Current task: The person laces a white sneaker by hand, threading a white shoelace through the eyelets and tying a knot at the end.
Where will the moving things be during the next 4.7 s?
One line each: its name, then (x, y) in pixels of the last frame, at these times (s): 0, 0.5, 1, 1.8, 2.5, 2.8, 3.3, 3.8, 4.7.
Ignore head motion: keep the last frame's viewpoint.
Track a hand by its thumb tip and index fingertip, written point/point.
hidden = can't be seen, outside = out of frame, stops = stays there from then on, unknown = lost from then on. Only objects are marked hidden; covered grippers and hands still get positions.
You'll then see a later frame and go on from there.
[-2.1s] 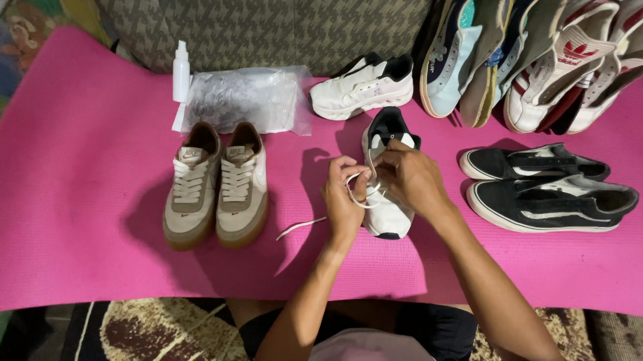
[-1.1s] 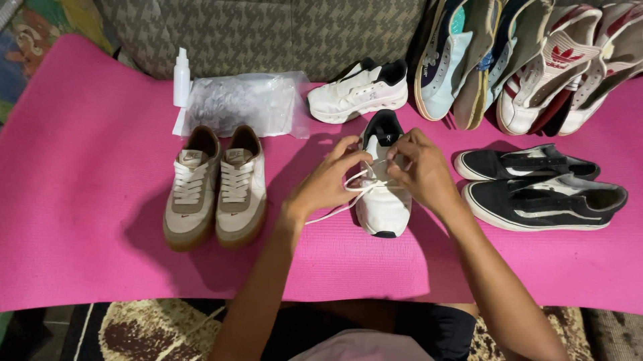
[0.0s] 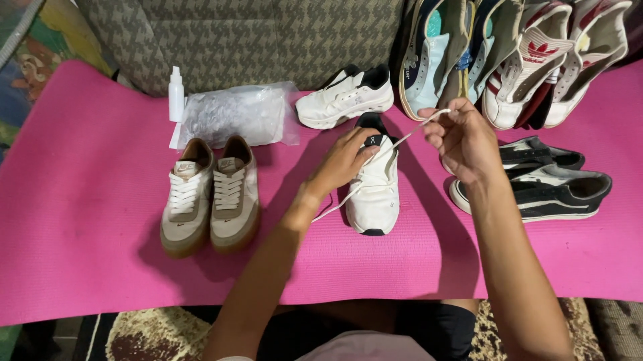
white shoelace: (382, 158) (382, 156) (382, 156) (359, 172) (365, 175) (371, 173) (376, 175) (406, 169) (427, 162)
left hand: (377, 149)/(381, 132) (377, 147)/(379, 139) (376, 145)/(379, 142) (342, 144)/(347, 146) (288, 181)/(296, 181) (289, 186)/(292, 184) (297, 189)/(296, 183) (386, 157)/(404, 145) (414, 165)/(422, 172)
right hand: (449, 114)/(449, 110) (463, 102)/(461, 103) (461, 100)/(462, 102) (377, 171)/(378, 155) (394, 165)/(393, 164) (459, 145)/(458, 143) (513, 128)/(521, 119) (529, 128)/(510, 127) (503, 123)/(489, 123)

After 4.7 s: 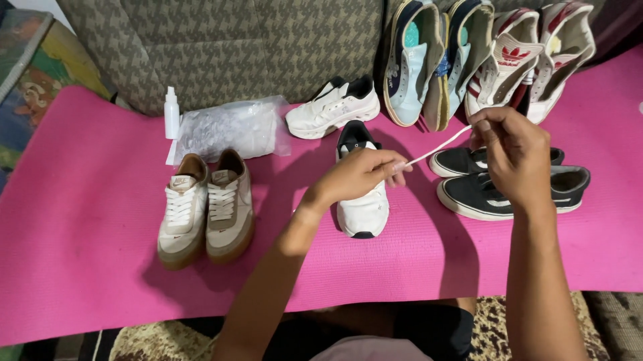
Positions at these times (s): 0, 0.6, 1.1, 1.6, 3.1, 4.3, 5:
white shoelace: (414, 161) (399, 163) (393, 197) (394, 196) (391, 201) (388, 208) (389, 209)
left hand: (401, 164)/(410, 171) (394, 169)/(400, 175) (364, 165)/(368, 170) (370, 172)/(370, 173) (372, 172)/(374, 171) (375, 167)/(374, 169) (378, 170)/(377, 173)
right hand: (482, 121)/(469, 122) (424, 152)/(418, 150) (388, 172)/(394, 167) (385, 174)/(393, 170) (382, 176)/(384, 169) (386, 175)/(398, 180) (382, 175)/(394, 179)

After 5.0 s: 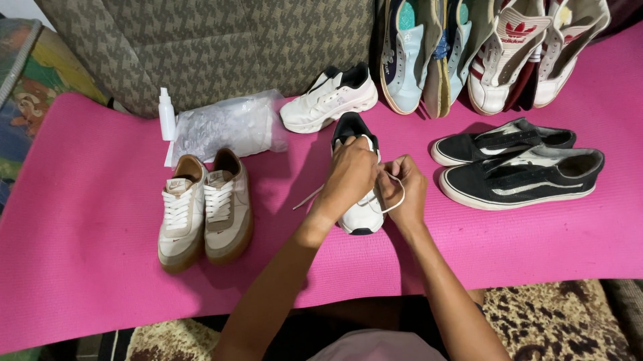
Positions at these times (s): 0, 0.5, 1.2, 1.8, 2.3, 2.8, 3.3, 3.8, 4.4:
white shoelace: (388, 207) (385, 201) (380, 186) (349, 170) (337, 171) (354, 176) (353, 168) (350, 168) (354, 164)
left hand: (376, 167)/(374, 169) (367, 169)/(373, 174) (366, 166)/(368, 160) (297, 159)/(288, 151) (264, 181)/(257, 181) (348, 175)/(333, 162) (345, 157)/(339, 158) (334, 156)/(330, 157) (356, 146)/(348, 139)
right hand: (380, 172)/(392, 176) (382, 174)/(398, 176) (393, 185)/(373, 163) (385, 168)/(378, 167) (375, 170)/(371, 166) (383, 173)/(367, 165) (378, 171)/(368, 163) (376, 171)/(373, 167) (348, 163)/(354, 165)

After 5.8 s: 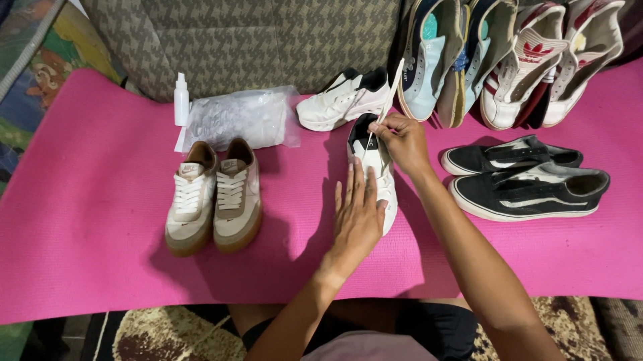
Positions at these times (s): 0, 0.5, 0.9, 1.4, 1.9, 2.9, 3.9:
white shoelace: (374, 136) (376, 135) (375, 133) (374, 134) (371, 139) (377, 148) (380, 149)
left hand: (387, 200)/(376, 170) (377, 207)/(374, 185) (372, 209)/(373, 192) (369, 213)/(371, 196) (372, 216)/(377, 182) (364, 163)/(371, 154) (370, 165)/(372, 164)
right hand: (372, 128)/(370, 129) (371, 129)/(369, 128) (369, 132)/(368, 131) (368, 133)/(367, 131) (365, 137)/(364, 136) (384, 156)/(379, 154) (401, 105)/(400, 98)

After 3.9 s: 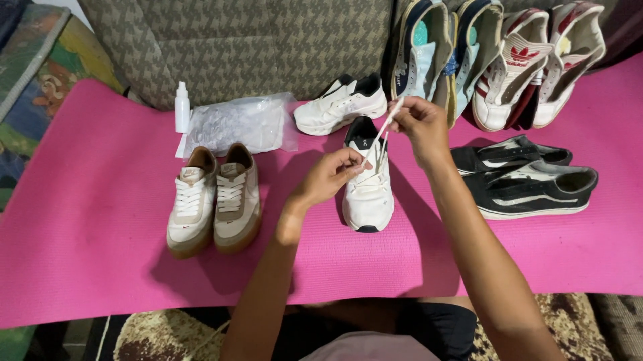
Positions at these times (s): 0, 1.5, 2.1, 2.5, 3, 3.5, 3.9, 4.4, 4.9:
white shoelace: (374, 153) (377, 157) (385, 171) (368, 169) (356, 166) (350, 167) (354, 173) (350, 177) (346, 180)
left hand: (364, 169)/(366, 168) (370, 166)/(374, 162) (390, 213)/(396, 214) (350, 159)/(337, 146) (326, 140)/(329, 135) (304, 160)/(306, 154) (341, 168)/(336, 162) stops
right hand: (393, 111)/(392, 104) (356, 134)/(350, 129) (417, 134)/(418, 119) (366, 154)/(360, 138) (346, 156)/(345, 141) (365, 168)/(361, 165) (365, 166)/(359, 162) (356, 165)/(356, 162) (359, 168)/(357, 162)

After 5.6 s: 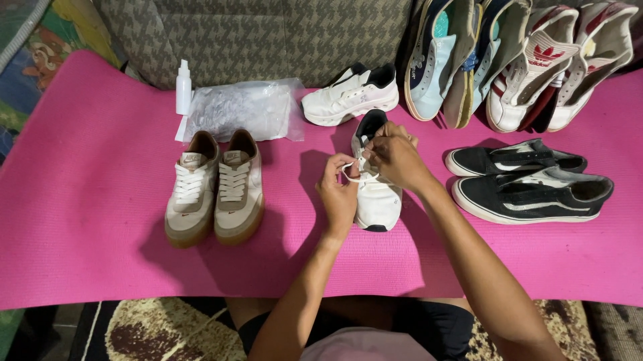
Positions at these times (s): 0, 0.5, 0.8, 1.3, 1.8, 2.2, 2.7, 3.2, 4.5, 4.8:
white shoelace: (360, 179) (359, 179) (359, 179) (360, 179) (361, 179) (360, 173) (360, 179) (362, 178) (393, 164) (394, 163)
left hand: (356, 164)/(352, 161) (356, 162)/(343, 156) (358, 163)/(346, 156) (362, 165)/(347, 161) (361, 166)/(346, 163) (359, 159)/(344, 158) (359, 159)/(346, 157) (363, 159)/(367, 140) (382, 132)/(383, 137) (382, 131)/(384, 136)
right hand: (369, 159)/(368, 155) (369, 159)/(368, 155) (370, 160)/(369, 157) (370, 160)/(369, 158) (368, 156)/(367, 157) (371, 157)/(369, 158) (370, 165)/(369, 160) (373, 166)/(373, 161) (430, 145)/(428, 118) (429, 149)/(443, 96)

